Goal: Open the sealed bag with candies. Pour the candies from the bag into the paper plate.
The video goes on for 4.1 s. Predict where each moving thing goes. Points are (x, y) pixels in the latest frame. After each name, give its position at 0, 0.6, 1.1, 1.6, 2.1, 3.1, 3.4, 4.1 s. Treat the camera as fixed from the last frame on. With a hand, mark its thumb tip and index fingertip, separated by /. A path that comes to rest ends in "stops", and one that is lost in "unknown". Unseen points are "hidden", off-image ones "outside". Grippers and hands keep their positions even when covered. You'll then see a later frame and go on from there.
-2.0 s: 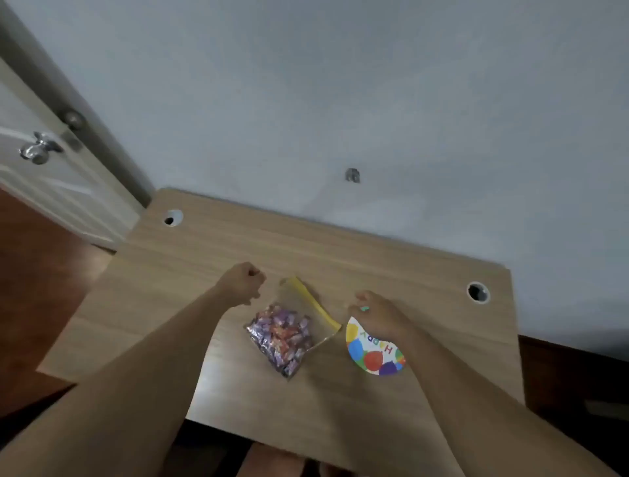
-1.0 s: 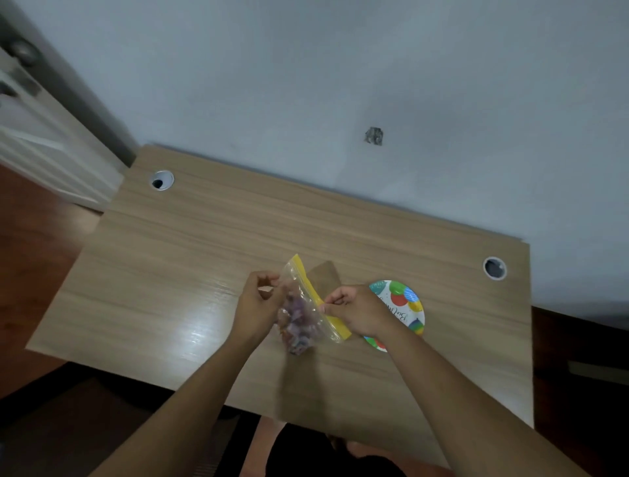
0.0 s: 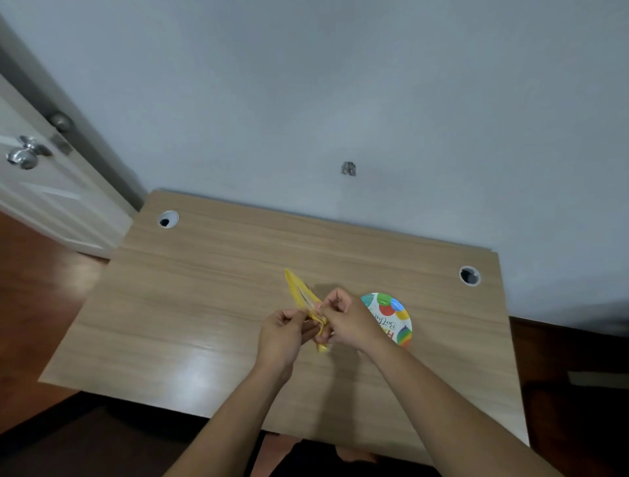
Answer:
clear zip bag with yellow seal: (308, 309) (321, 308) (336, 326) (364, 323) (370, 330) (380, 361) (377, 364) (375, 365)
pile of wrapped candies: hidden (320, 308) (336, 318) (364, 352) (372, 356) (379, 368) (378, 361) (387, 318)
left hand: (303, 313)/(308, 316) (275, 300)/(277, 308) (270, 315)/(286, 280) (331, 321)/(352, 319) (363, 331)/(367, 329) (387, 359)/(375, 362) (380, 363)/(371, 367) (374, 363)/(368, 371)
right hand: (318, 306)/(327, 310) (362, 288)/(368, 292) (347, 294)/(357, 294) (403, 272)/(390, 286) (397, 321)/(377, 321) (390, 368)/(389, 371) (389, 367)/(393, 381) (391, 370)/(390, 381)

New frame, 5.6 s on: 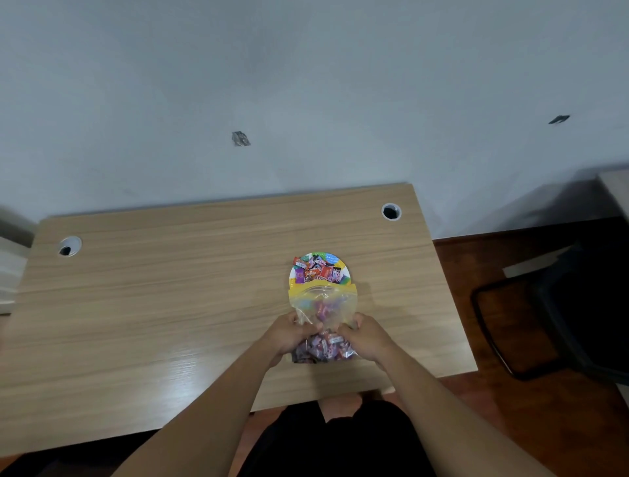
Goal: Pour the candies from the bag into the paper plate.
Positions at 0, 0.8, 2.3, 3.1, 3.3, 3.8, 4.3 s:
clear zip bag with yellow seal: (323, 323) (321, 319) (324, 322) (323, 314) (322, 301) (306, 266) (273, 254)
left hand: (326, 328)/(317, 323) (321, 325)/(317, 320) (312, 325)/(309, 326) (308, 295)/(304, 312) (292, 286)/(290, 296) (274, 251)/(273, 256) (246, 229)/(246, 233)
right hand: (336, 324)/(343, 326) (332, 322)/(334, 322) (337, 319)/(339, 325) (337, 315)/(339, 324) (338, 301)/(335, 305) (330, 264)/(327, 263) (301, 250)/(303, 240)

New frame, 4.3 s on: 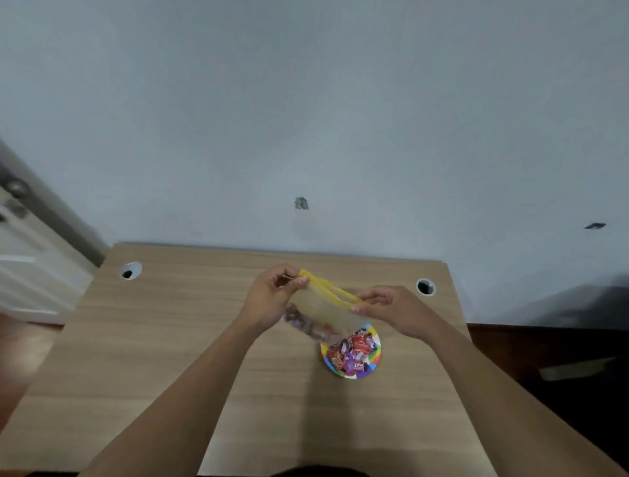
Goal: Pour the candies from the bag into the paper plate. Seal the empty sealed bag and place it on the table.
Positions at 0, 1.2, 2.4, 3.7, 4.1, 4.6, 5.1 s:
clear zip bag with yellow seal: (324, 309) (308, 295) (289, 288) (262, 357) (264, 348) stops
left hand: (303, 282)/(302, 285) (297, 272)/(296, 274) (245, 257)/(245, 265) (217, 340)/(220, 346) (212, 338)/(212, 333) (283, 322)/(287, 318) (325, 326)/(325, 311)
right hand: (352, 310)/(353, 300) (297, 276)/(303, 280) (304, 279)/(320, 285) (295, 357)/(305, 359) (316, 351)/(313, 347) (380, 351)/(376, 347) (389, 355)/(386, 356)

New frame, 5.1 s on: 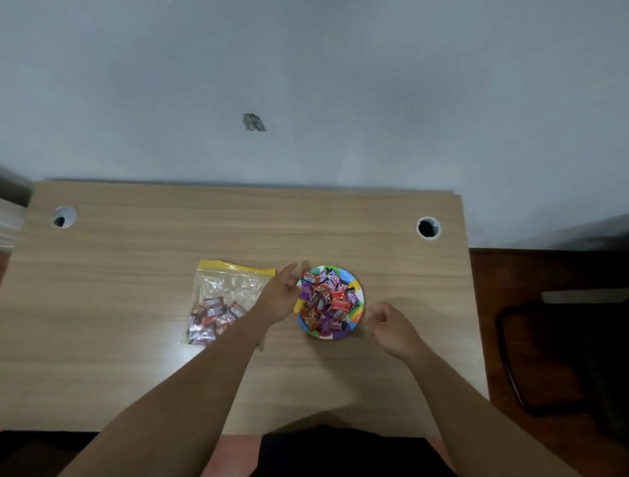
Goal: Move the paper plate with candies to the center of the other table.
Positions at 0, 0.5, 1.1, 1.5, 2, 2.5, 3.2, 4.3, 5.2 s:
colorful birthday paper plate: (329, 303) (330, 307) (328, 316) (336, 312) (380, 331) (497, 430) outside outside outside
pile of wrapped candies: (327, 303) (328, 306) (327, 317) (335, 315) (380, 335) (503, 442) outside outside outside
left hand: (295, 286)/(297, 265) (296, 294)/(297, 285) (293, 312)/(295, 308) (299, 304)/(300, 300) (341, 311)/(346, 307) (462, 405)/(463, 396) outside outside outside
right hand: (369, 320)/(367, 317) (362, 320)/(359, 320) (359, 318)/(361, 316) (375, 315)/(372, 315) (424, 343)/(420, 343) (548, 449)/(537, 444) outside outside outside

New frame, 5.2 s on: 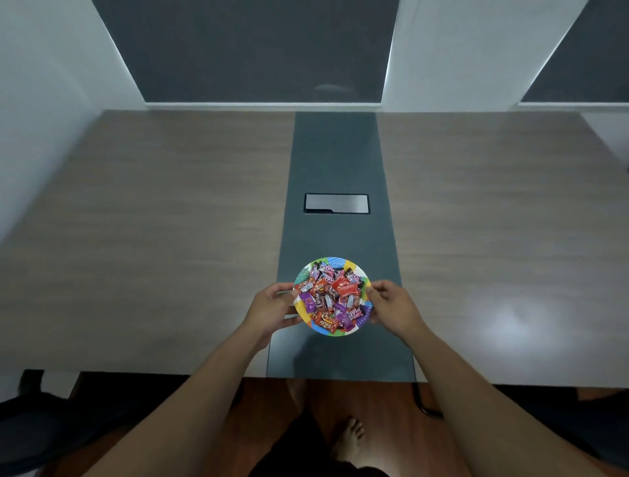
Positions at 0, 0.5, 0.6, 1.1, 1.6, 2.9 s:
colorful birthday paper plate: (333, 296) (333, 231) (333, 222) (336, 204) stops
pile of wrapped candies: (332, 296) (333, 231) (333, 222) (335, 204) stops
left hand: (299, 290)/(300, 290) (302, 225)/(304, 228) (303, 216)/(305, 219) (311, 200)/(311, 204) (316, 199)/(316, 202) (321, 250)/(313, 231)
right hand: (369, 290)/(368, 293) (364, 230)/(365, 234) (364, 224)/(364, 227) (358, 203)/(359, 207) (360, 205)/(361, 209) (357, 245)/(366, 227)

